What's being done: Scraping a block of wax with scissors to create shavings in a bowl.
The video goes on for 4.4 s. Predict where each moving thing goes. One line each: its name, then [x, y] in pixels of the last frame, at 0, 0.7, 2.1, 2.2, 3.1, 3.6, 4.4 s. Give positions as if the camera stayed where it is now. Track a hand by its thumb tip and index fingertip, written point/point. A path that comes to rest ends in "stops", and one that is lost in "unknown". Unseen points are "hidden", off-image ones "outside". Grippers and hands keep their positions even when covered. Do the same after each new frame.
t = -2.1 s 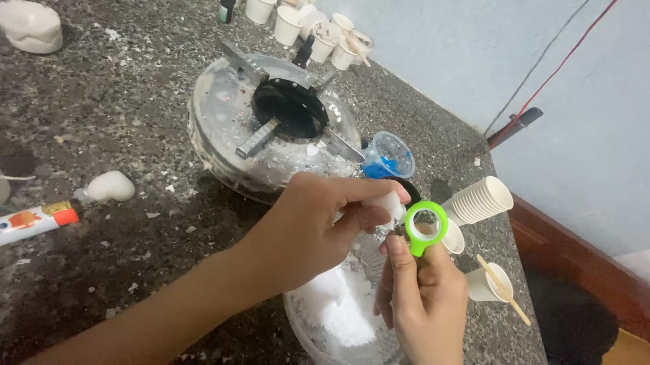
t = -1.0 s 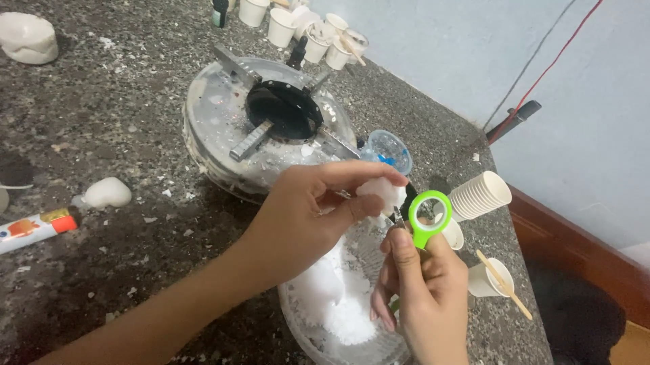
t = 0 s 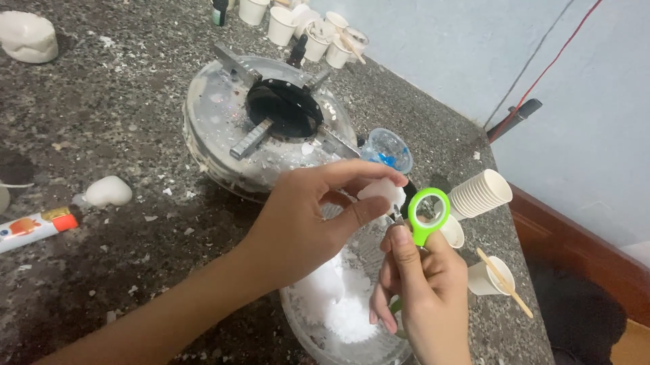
small white wax chunk: [384, 195] [386, 202] [390, 200] [392, 203] [389, 188] [398, 189] [390, 200]
left hand: [388, 199]/[402, 181] [385, 209]/[404, 193] [393, 208]/[412, 187] [398, 217]/[414, 190] [383, 185]/[397, 164] [388, 202]/[414, 168] [396, 218]/[406, 186]

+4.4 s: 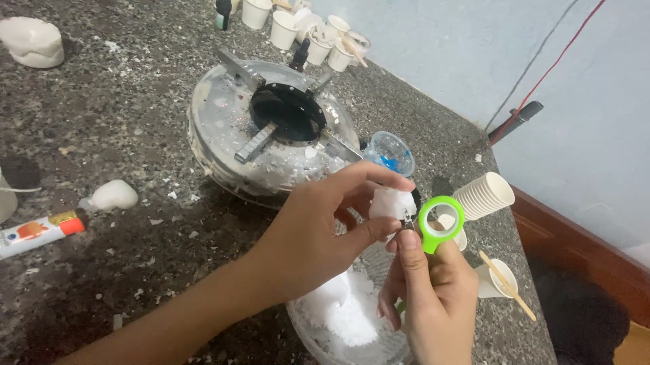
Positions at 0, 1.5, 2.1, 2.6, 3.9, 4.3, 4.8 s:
small white wax chunk: [392, 205] [396, 207] [405, 205] [407, 204] [407, 204] [408, 204] [395, 212]
left hand: [398, 222]/[409, 191] [393, 208]/[404, 193] [391, 213]/[411, 194] [391, 217]/[410, 205] [400, 213]/[414, 192] [389, 215]/[410, 204] [378, 211]/[405, 206]

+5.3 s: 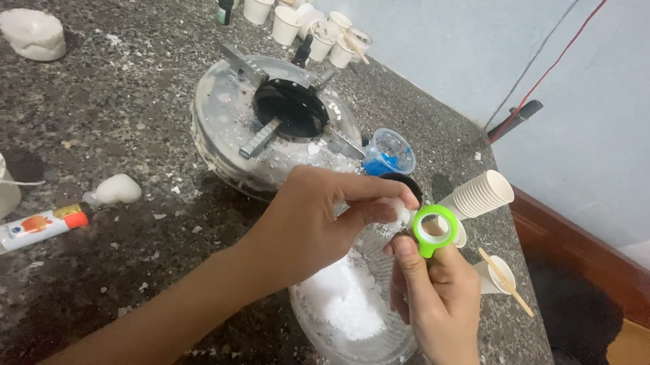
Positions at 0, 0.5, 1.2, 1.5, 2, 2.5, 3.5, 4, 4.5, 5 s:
small white wax chunk: [397, 212] [405, 213] [408, 190] [404, 187] [387, 175] [397, 184] [405, 177] [398, 178] [414, 177] [406, 183]
green-handled scissors: [418, 266] [427, 266] [441, 246] [453, 239] [462, 263] [447, 244] [448, 231] [443, 230] [435, 227] [438, 227]
left hand: [391, 207]/[411, 207] [401, 203]/[417, 201] [403, 194]/[409, 180] [395, 190]/[404, 170] [383, 177]/[383, 156] [397, 189]/[393, 168] [402, 184]/[397, 161] [392, 182]/[387, 169] [421, 201]/[404, 138] [407, 205]/[418, 163]
right hand: [404, 242]/[391, 254] [415, 242]/[399, 256] [420, 233]/[407, 250] [443, 229]/[417, 243] [465, 232]/[434, 255] [464, 220]/[406, 203] [463, 221]/[417, 195] [443, 223]/[412, 225] [432, 224]/[409, 212] [431, 230]/[410, 217]

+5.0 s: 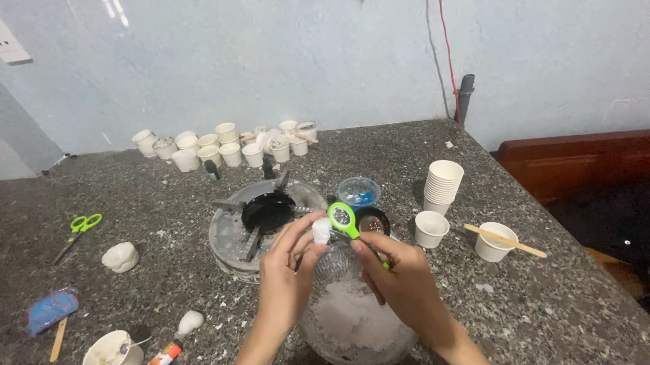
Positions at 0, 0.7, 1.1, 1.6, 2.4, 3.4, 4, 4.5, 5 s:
right hand: [355, 248]/[344, 246] [355, 253]/[354, 240] [365, 243]/[367, 234] [361, 249]/[358, 236] [355, 255]/[355, 241] [352, 262]/[351, 255] [361, 253]/[360, 242] [362, 251]/[364, 242] [358, 257]/[359, 246]

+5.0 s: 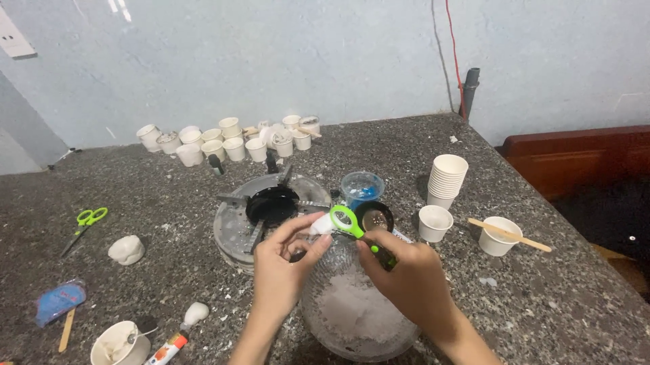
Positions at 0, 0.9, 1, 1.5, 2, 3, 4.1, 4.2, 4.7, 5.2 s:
small white wax chunk: [322, 225] [325, 235] [325, 234] [326, 238] [325, 237] [328, 229] [328, 230] [326, 232] [317, 226] [315, 225]
right hand: [362, 251]/[362, 239] [358, 255]/[359, 253] [359, 255]/[359, 253] [359, 257]/[360, 256] [351, 261]/[345, 252] [359, 248]/[350, 258] [357, 254]/[359, 242] [355, 257]/[354, 248] [356, 257]/[357, 250] [361, 251]/[361, 243]

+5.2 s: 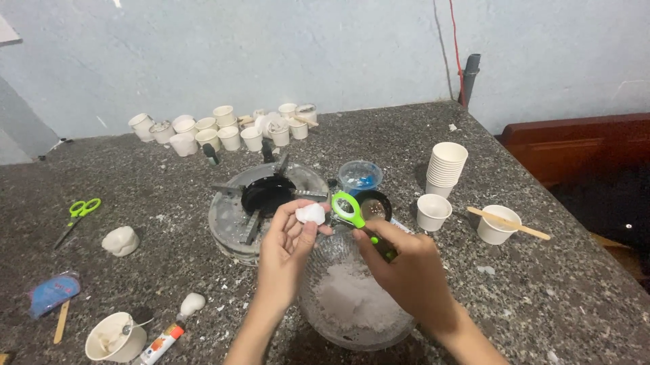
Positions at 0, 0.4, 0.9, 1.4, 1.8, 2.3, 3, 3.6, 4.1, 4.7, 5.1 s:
small white wax chunk: [310, 214] [307, 230] [298, 240] [302, 244] [295, 241] [285, 222] [300, 215] [300, 217] [301, 223] [298, 226] [292, 229]
green-handled scissors: [371, 237] [359, 249] [346, 256] [337, 278] [334, 280] [345, 241] [341, 236] [332, 247] [331, 251] [330, 254] [328, 257]
left hand: [317, 222]/[319, 207] [314, 227]/[323, 232] [332, 236]/[331, 240] [334, 246]/[331, 251] [325, 243]/[319, 250] [264, 212]/[304, 209] [304, 219]/[314, 201] [303, 224]/[311, 193] [307, 218]/[303, 207] [303, 235]/[313, 216] [300, 233]/[308, 218]
right hand: [357, 240]/[357, 231] [348, 245]/[340, 256] [348, 243]/[337, 265] [353, 250]/[324, 268] [368, 265]/[330, 268] [359, 260]/[336, 212] [332, 274]/[332, 215] [331, 283]/[320, 227] [337, 285]/[316, 229] [331, 291]/[313, 233] [335, 287]/[312, 237]

